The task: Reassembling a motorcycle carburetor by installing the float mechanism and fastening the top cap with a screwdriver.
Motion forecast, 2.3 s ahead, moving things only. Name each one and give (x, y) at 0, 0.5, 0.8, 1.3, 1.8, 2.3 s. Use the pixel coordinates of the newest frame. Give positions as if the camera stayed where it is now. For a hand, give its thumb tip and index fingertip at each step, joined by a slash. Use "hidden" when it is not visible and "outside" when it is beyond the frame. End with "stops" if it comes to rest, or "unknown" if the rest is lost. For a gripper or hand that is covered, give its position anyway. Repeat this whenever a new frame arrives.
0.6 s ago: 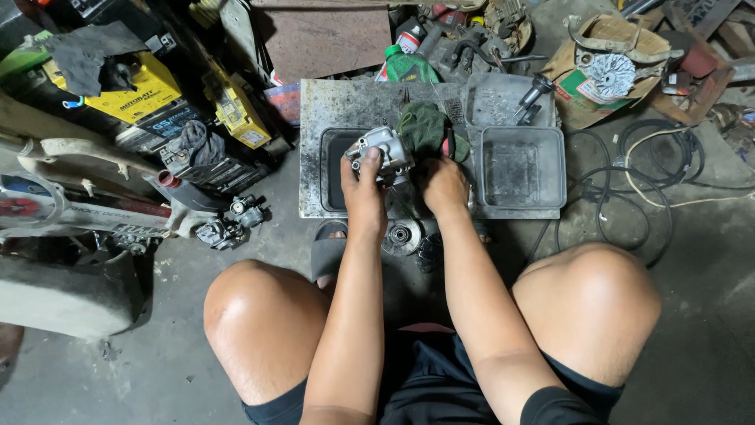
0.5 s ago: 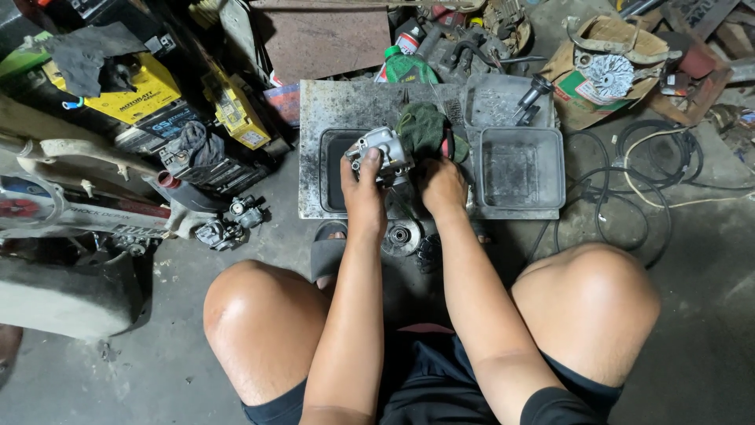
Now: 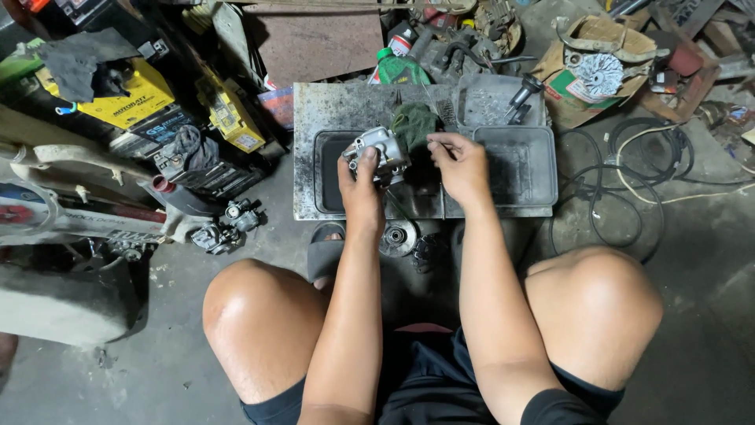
silver metal carburetor: (376, 155) (389, 153) stops
small metal screw: (444, 145) (425, 168) (419, 170) (416, 163) stops
left hand: (369, 155)/(355, 151) (386, 147)/(364, 149) (398, 148)/(370, 149) stops
right hand: (433, 146)/(428, 137) (427, 164)/(427, 157) (420, 168)/(423, 163) (420, 165)/(425, 165) (420, 169)/(420, 169) (420, 159)/(425, 164)

